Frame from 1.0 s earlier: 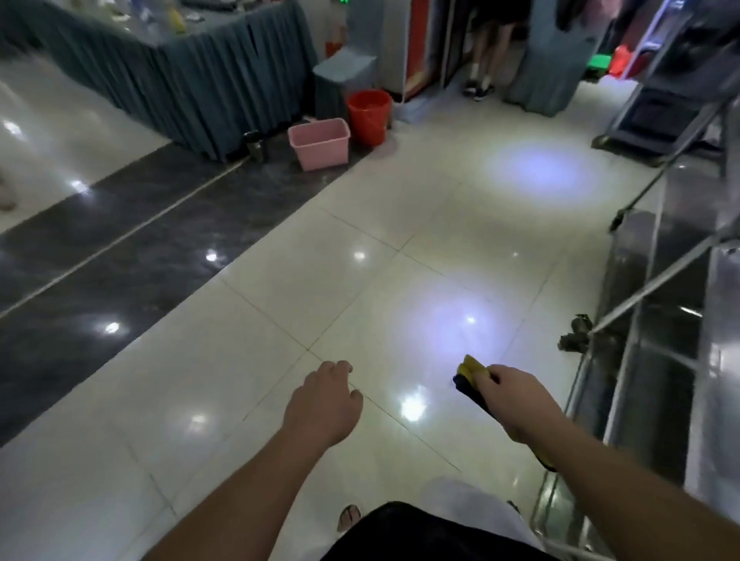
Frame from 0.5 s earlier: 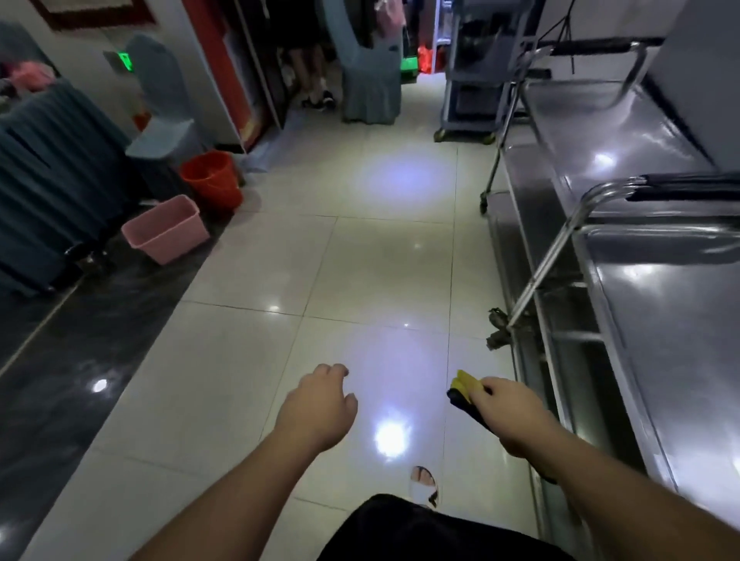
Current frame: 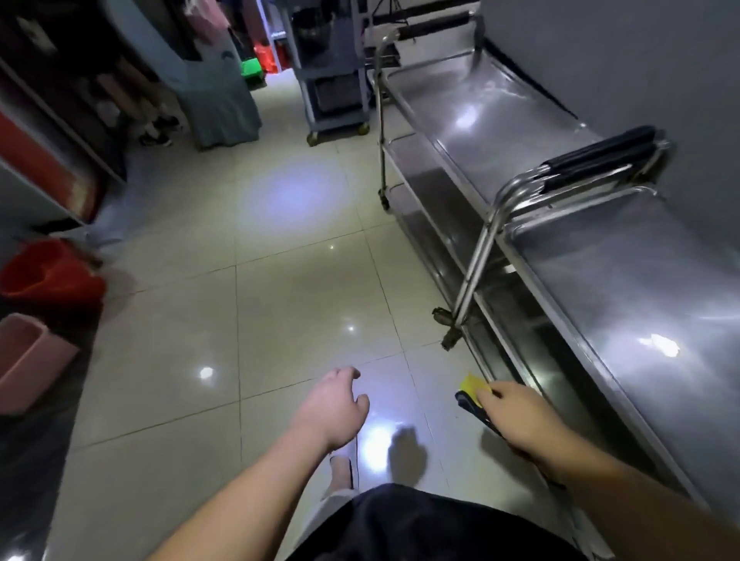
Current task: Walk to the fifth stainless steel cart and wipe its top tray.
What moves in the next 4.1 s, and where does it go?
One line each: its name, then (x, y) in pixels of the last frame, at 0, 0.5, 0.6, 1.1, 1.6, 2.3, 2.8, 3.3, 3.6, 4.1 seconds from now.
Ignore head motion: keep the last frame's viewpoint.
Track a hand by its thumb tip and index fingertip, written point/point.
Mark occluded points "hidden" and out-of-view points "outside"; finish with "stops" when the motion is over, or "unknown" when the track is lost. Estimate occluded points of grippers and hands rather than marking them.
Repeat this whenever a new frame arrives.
yellow and black cleaning cloth: (474, 398) (456, 367) (460, 367) (480, 352) (440, 360) (481, 332) (509, 352) (536, 352) (495, 327) (510, 385)
left hand: (361, 391)/(355, 370) (385, 317)/(392, 307) (395, 315)/(401, 305) (433, 299)/(440, 297) (426, 325)/(430, 322) (464, 315)/(464, 314) (467, 313)/(466, 311) (467, 314)/(465, 312) (467, 314)/(467, 312) (461, 317)/(463, 316)
right hand: (485, 387)/(497, 415) (466, 357)/(457, 389) (472, 359)/(457, 385) (496, 347)/(475, 365) (448, 359)/(437, 368) (484, 331)/(485, 339) (498, 340)/(512, 337) (521, 338)/(537, 341) (481, 318)/(495, 311) (497, 379)/(507, 371)

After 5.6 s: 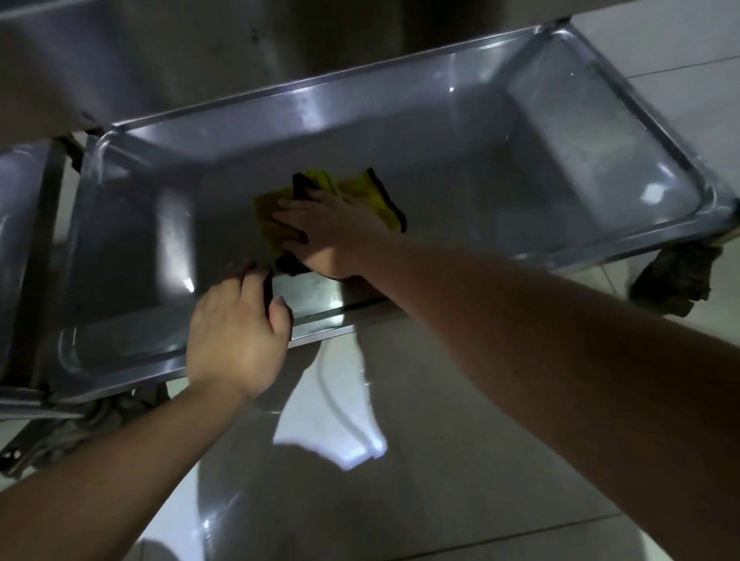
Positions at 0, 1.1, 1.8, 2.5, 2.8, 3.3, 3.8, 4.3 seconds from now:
yellow and black cleaning cloth: (327, 212) (487, 223) (442, 268) outside hidden hidden hidden hidden
left hand: (274, 300)/(260, 278) (274, 295)/(263, 267) (278, 296)/(266, 281) outside unknown
right hand: (283, 244)/(276, 211) (444, 237)/(444, 203) (414, 275)/(444, 275) outside unknown

